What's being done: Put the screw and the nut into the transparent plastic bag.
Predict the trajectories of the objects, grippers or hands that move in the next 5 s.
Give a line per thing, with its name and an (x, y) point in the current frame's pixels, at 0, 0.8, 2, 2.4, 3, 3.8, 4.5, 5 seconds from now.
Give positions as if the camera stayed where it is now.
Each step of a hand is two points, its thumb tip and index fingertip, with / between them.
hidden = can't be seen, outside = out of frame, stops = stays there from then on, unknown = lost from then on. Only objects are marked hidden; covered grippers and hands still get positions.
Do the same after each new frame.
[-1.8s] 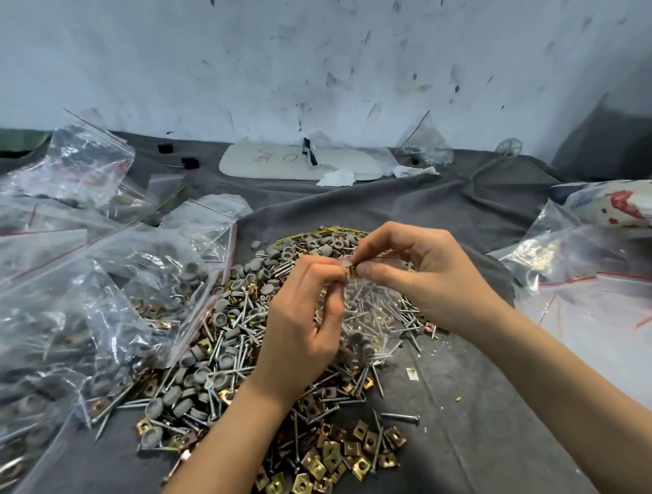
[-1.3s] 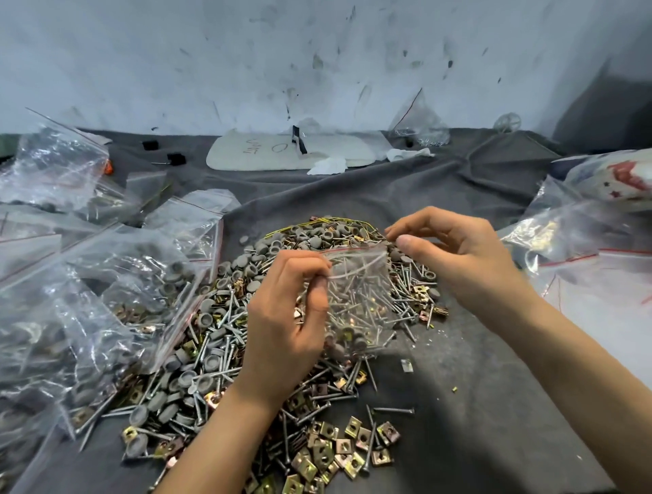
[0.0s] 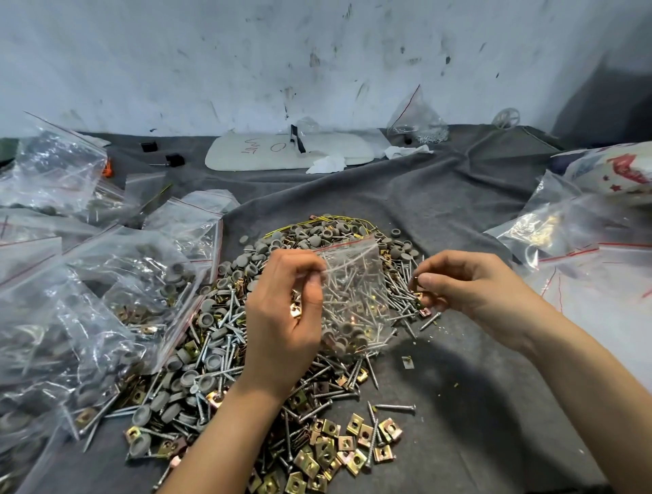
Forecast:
small zip bag with hardware: (351, 295) (349, 294) (357, 292) (357, 298) (357, 300) (366, 307) (364, 304) (357, 295)
brass clip nut: hidden hidden (391, 290) (374, 289) (372, 288) (356, 287) (363, 290) (354, 277)
left hand: (315, 273)/(325, 263) (317, 274)/(322, 237) (358, 290)/(362, 263) (360, 290)/(360, 264) (359, 292)/(358, 268) (347, 278)/(360, 291) (351, 286)/(353, 276) (343, 279)/(343, 266)
right hand: (417, 282)/(414, 278) (449, 319)/(440, 313) (381, 309)/(392, 291) (370, 307)/(373, 273) (364, 305)/(368, 280) (351, 301)/(354, 280) (357, 299)/(358, 284) (348, 292)/(352, 274)

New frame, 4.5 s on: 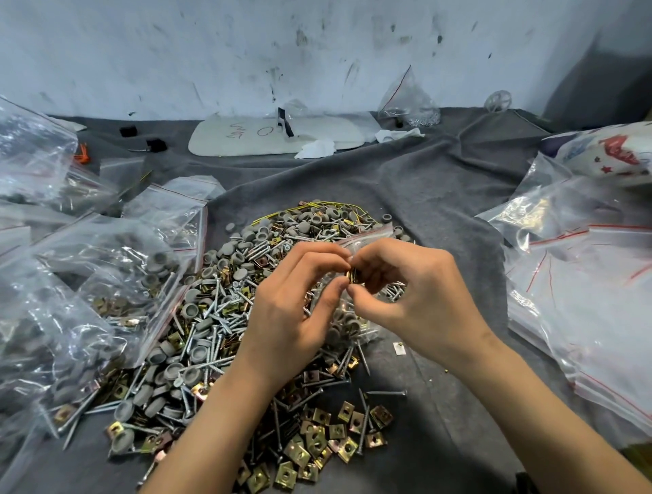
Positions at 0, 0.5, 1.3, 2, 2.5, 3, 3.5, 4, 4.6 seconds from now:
small zip bag with hardware: (354, 290) (346, 282) (341, 289) (343, 292) (314, 275) (306, 267) (309, 269) (328, 274) (341, 277)
brass clip nut: (352, 276) (343, 263) (328, 261) hidden hidden hidden hidden hidden hidden
brass clip nut: hidden hidden hidden hidden hidden hidden (362, 340) (358, 283) (351, 276)
left hand: (340, 273)/(342, 262) (332, 265)/(332, 252) (324, 257)/(337, 258) (336, 252)/(340, 249) (278, 249)/(276, 229) (267, 240)/(262, 229) (267, 239)/(262, 231) (339, 277)/(337, 274) (339, 271)/(346, 269)
right hand: (346, 285)/(347, 271) (337, 278)/(340, 259) (328, 274)/(332, 257) (332, 267)/(328, 243) (386, 327)/(386, 322) (337, 366)/(337, 345) (360, 348)/(356, 338) (362, 296)/(362, 281) (341, 295)/(345, 263)

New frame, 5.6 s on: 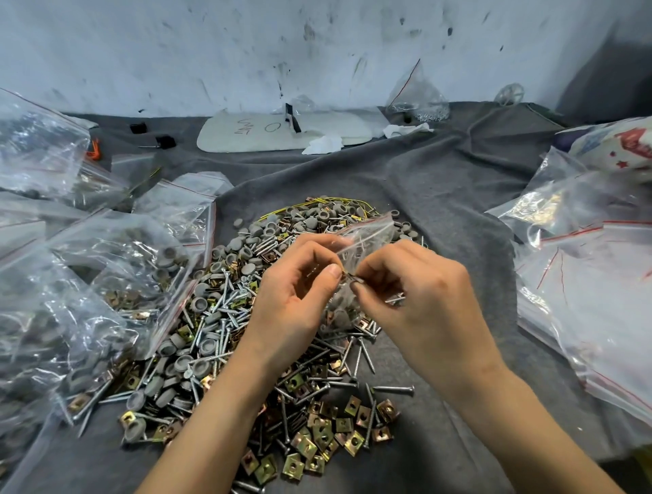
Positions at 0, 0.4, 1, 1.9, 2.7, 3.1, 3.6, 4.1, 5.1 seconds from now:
small zip bag with hardware: (351, 275) (324, 265) (324, 267) (339, 269) (332, 272) (338, 272) (341, 275) (336, 278) (341, 278)
brass clip nut: hidden hidden hidden hidden hidden (370, 201) (372, 218) hidden hidden
left hand: (338, 267)/(343, 277) (272, 243)/(288, 251) (283, 242)/(285, 221) (311, 246)/(312, 236) (307, 245)/(310, 234) (313, 244)/(314, 236) (319, 247)/(320, 240) stops
right hand: (354, 281)/(361, 279) (369, 296)/(375, 295) (386, 285)/(379, 289) (379, 265)/(372, 260) (352, 291)/(358, 287) (370, 206)/(372, 195) (375, 220)/(365, 210) (342, 286)/(340, 296) (372, 202)/(371, 191)

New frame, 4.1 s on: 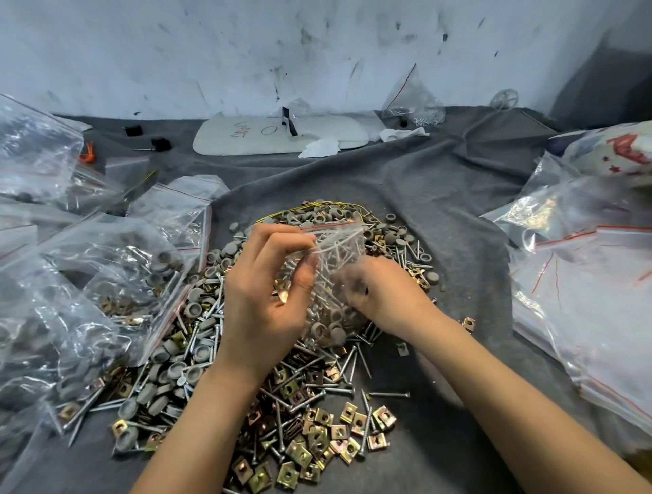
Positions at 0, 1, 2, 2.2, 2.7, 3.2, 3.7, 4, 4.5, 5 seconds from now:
small zip bag with hardware: (331, 283) (337, 283) (329, 281) (329, 278) (314, 276) (317, 269) (333, 278) (329, 279) (335, 284) (335, 292)
left hand: (311, 253)/(311, 243) (315, 255)/(314, 246) (300, 246)/(296, 237) (294, 244)/(293, 238) (270, 242)/(272, 236) (276, 241)/(278, 226) (295, 242)/(300, 254) (300, 244)/(303, 259) (309, 251)/(311, 260) (316, 257)/(318, 265)
right hand: (338, 291)/(336, 301) (368, 208)/(366, 196) (417, 209)/(416, 202) (413, 269)/(411, 257) (423, 280)/(415, 266) (344, 283)/(343, 261) (340, 234)/(337, 234) (344, 236)/(344, 234) (332, 248)/(330, 238) (322, 261)/(322, 251)

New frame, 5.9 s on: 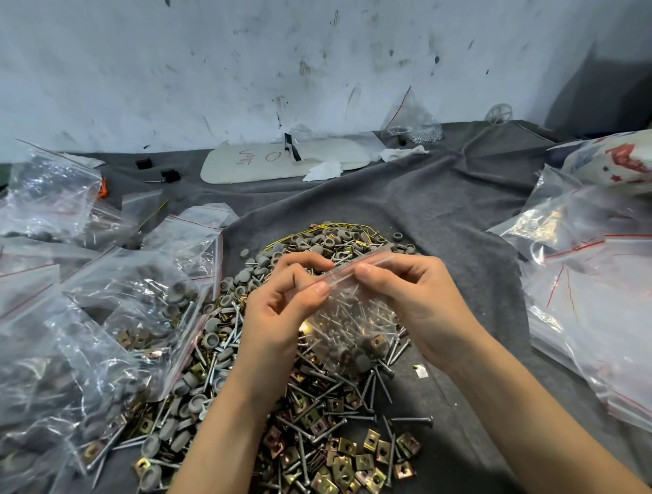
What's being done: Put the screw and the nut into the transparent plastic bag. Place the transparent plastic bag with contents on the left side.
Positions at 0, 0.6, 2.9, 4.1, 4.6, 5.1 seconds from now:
small zip bag with hardware: (348, 314) (347, 308) hidden (139, 292) stops
large empty zip bag: hidden hidden (501, 214) (394, 324) (411, 328) (407, 359)
left hand: (326, 291)/(324, 312) (328, 278)/(330, 304) (478, 150)/(492, 148) (298, 278)/(285, 270) (324, 286)/(325, 280) (352, 296)/(366, 277)
right hand: (355, 271)/(342, 272) (363, 262)/(344, 272) (466, 271)/(472, 257) (438, 244)/(408, 262) (381, 247)/(376, 220) (383, 258)/(387, 296)

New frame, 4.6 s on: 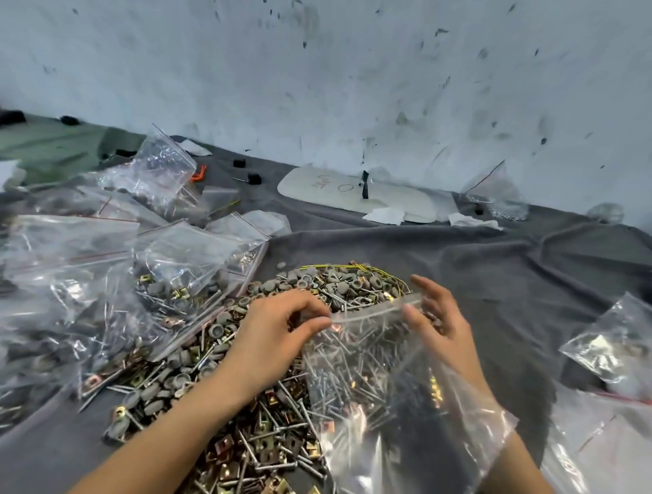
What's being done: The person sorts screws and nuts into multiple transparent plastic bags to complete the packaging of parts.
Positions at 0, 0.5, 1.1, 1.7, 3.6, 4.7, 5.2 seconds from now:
large empty zip bag: (397, 402) (379, 432) (383, 449) (382, 448) (401, 415) (348, 327) (309, 229)
left hand: (329, 323)/(332, 318) (349, 344)/(370, 331) (348, 348)/(366, 340) (344, 344)/(358, 329) (328, 316)/(336, 321) (260, 268)/(271, 270) (286, 276)/(290, 281)
right hand: (398, 308)/(404, 280) (394, 319)/(387, 359) (377, 351)/(380, 338) (374, 352)/(373, 343) (360, 367)/(365, 352) (378, 390)/(383, 385) (388, 411)/(386, 386)

